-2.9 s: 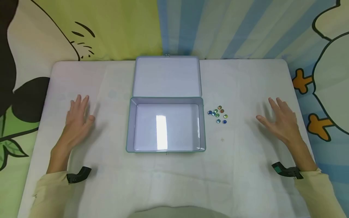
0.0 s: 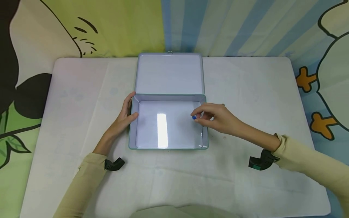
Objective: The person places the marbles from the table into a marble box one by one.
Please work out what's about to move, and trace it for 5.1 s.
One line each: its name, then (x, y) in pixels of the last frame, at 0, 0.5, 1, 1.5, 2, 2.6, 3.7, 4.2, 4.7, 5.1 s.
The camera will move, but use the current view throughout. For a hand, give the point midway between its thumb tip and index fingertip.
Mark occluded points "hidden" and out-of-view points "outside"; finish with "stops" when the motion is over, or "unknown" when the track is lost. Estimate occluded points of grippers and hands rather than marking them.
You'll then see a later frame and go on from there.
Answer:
dark blue marble: (194, 117) (188, 119) (171, 112) (145, 111) (144, 111) (140, 103) stops
right hand: (194, 120) (188, 122) (169, 114) (144, 113) (142, 113) (156, 125) (228, 143) (212, 124) (206, 119) (208, 118)

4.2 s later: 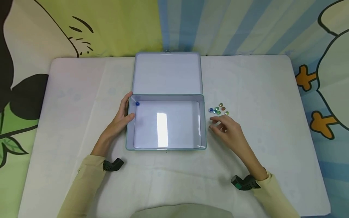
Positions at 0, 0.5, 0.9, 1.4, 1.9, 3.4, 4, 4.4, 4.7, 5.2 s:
green marble: hidden hidden hidden (211, 118) (211, 119) (214, 117) (207, 118) (199, 117) (198, 116) (183, 114)
right hand: (210, 125) (204, 119) (206, 118) (211, 120) (211, 120) (212, 119) (204, 120) (197, 119) (195, 118) (180, 116)

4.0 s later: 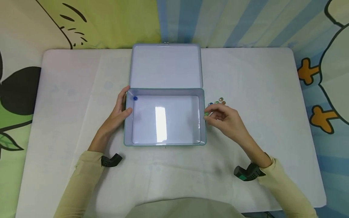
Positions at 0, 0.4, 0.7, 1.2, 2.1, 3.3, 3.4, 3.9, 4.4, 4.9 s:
green marble: (207, 114) (199, 113) (198, 112) (182, 110) (155, 104) (160, 110) stops
right hand: (204, 116) (197, 115) (195, 114) (179, 112) (152, 108) (163, 116) (169, 122) (200, 138) (218, 131) (226, 110)

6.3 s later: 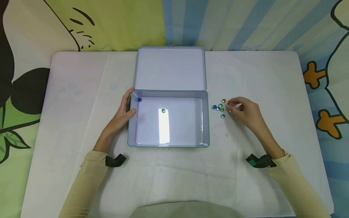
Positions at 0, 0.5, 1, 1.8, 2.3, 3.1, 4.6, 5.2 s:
red marble: (228, 105) (223, 110) (217, 115) (197, 118) (178, 114) (168, 107) (168, 139) (168, 139)
right hand: (228, 106) (222, 112) (217, 117) (195, 120) (176, 115) (166, 109) (204, 160) (215, 113)

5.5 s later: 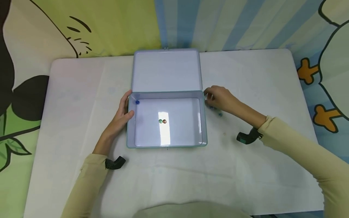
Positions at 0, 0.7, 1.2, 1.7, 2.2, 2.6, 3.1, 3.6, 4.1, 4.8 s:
green marble: hidden (209, 97) (213, 102) (208, 109) (206, 113) (195, 115) (175, 112) (164, 112) (166, 113) (167, 114)
right hand: (205, 99) (209, 98) (213, 104) (207, 110) (203, 114) (189, 116) (168, 111) (158, 111) (162, 113) (162, 114)

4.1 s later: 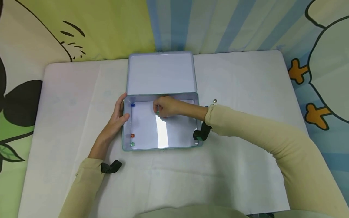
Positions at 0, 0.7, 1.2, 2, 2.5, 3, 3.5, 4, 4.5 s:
green marble: (158, 113) (159, 113) (152, 116) stops
yellow-green marble: (222, 109) (222, 109) (222, 109) (222, 109) (222, 109) (223, 110) (225, 113) (224, 115) (220, 117)
right hand: (157, 115) (157, 116) (156, 115) (215, 119) (226, 111) (224, 111) (225, 114) (224, 117) (221, 119)

